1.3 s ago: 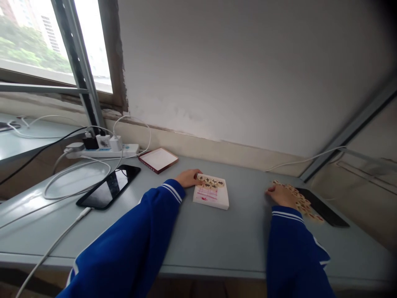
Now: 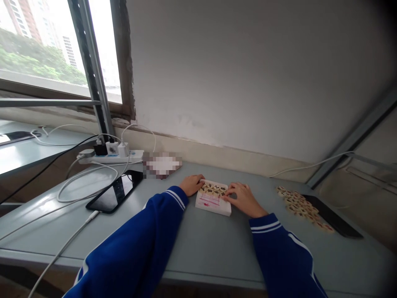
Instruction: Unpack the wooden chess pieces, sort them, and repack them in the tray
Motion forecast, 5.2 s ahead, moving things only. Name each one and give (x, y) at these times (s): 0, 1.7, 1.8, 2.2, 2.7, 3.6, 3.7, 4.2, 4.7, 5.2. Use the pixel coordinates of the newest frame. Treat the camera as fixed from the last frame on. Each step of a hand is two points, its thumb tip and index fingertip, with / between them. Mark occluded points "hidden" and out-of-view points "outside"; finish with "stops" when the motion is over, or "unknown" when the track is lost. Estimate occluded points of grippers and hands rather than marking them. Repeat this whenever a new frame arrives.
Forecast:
round wooden chess piece, black character: hidden hidden (258, 194) (201, 192) (197, 192) stops
round wooden chess piece, black character: hidden hidden hidden hidden hidden hidden hidden hidden (255, 198) (204, 192)
left hand: (204, 181)/(205, 181) (197, 178)/(198, 178) (197, 178)/(198, 178) (198, 178)/(199, 178) (199, 178)/(199, 178) (199, 177)/(200, 178) (199, 177)/(200, 178) (199, 177)/(200, 177) (195, 179)/(197, 178) (195, 178)/(198, 177)
right hand: (223, 196)/(227, 200) (270, 197)/(275, 201) (259, 192)/(261, 194) (199, 197)/(200, 193) (201, 194)/(201, 196) (229, 183)/(229, 179) (240, 182)/(240, 179) (298, 219)/(294, 212) (253, 201)/(252, 196) (204, 194)/(201, 190)

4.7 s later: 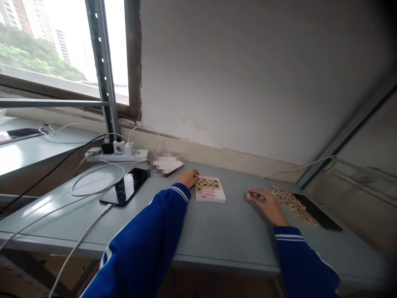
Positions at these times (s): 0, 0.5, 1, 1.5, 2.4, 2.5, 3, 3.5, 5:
round wooden chess piece, black character: (251, 195) (205, 189) stops
right hand: (249, 197)/(249, 193) (206, 191)/(203, 188) (207, 191)/(206, 185) (207, 191)/(207, 187) (207, 190)/(209, 192) (207, 190)/(208, 192) (245, 181)/(244, 179) (266, 194)/(261, 198) (213, 192)/(214, 193)

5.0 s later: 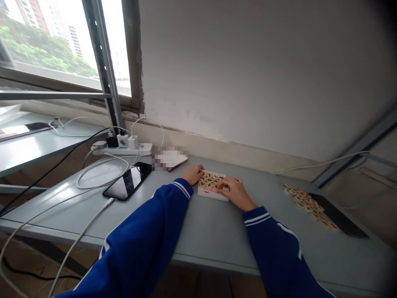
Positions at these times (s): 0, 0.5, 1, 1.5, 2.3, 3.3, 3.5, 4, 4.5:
right hand: (218, 189)/(219, 190) (219, 186)/(222, 190) (256, 178)/(254, 177) (274, 191)/(277, 187) (227, 188)/(225, 183) (223, 188)/(223, 189) (231, 182)/(230, 183) (277, 188)/(282, 185) (270, 186)/(268, 184)

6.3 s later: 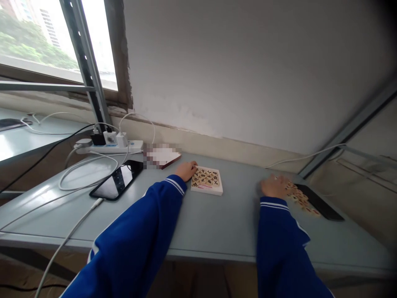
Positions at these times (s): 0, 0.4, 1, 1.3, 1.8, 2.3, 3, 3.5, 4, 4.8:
round wooden chess piece, black character: hidden hidden (248, 178) (222, 178) (207, 185) (204, 186) stops

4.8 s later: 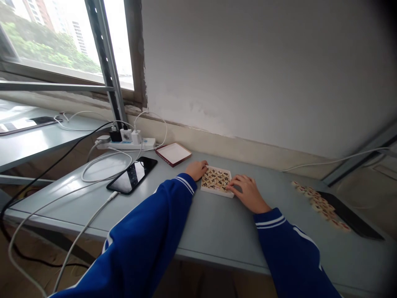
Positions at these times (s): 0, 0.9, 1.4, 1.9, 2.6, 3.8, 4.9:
right hand: (228, 185)/(229, 190) (226, 188)/(225, 192) (279, 178)/(277, 176) (288, 192)/(286, 195) (231, 191)/(229, 185) (253, 179)/(251, 173) (264, 178)/(265, 174)

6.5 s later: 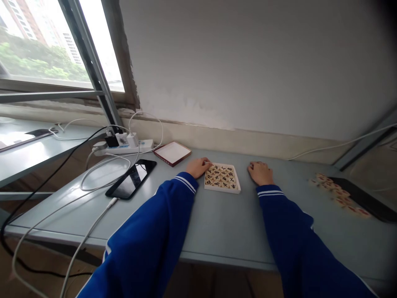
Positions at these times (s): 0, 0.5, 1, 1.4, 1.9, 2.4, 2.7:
round wooden chess piece, red character: (251, 166) (231, 158) (218, 166) stops
round wooden chess piece, red character: (258, 171) (258, 171) (258, 171) (258, 171) (258, 171) (255, 168) (249, 165)
right hand: (252, 166)/(250, 164) (231, 161)/(232, 151) (219, 168)/(217, 156) (220, 169)/(217, 165) (220, 168)/(218, 165) (252, 168)/(253, 165) (248, 167)/(247, 165)

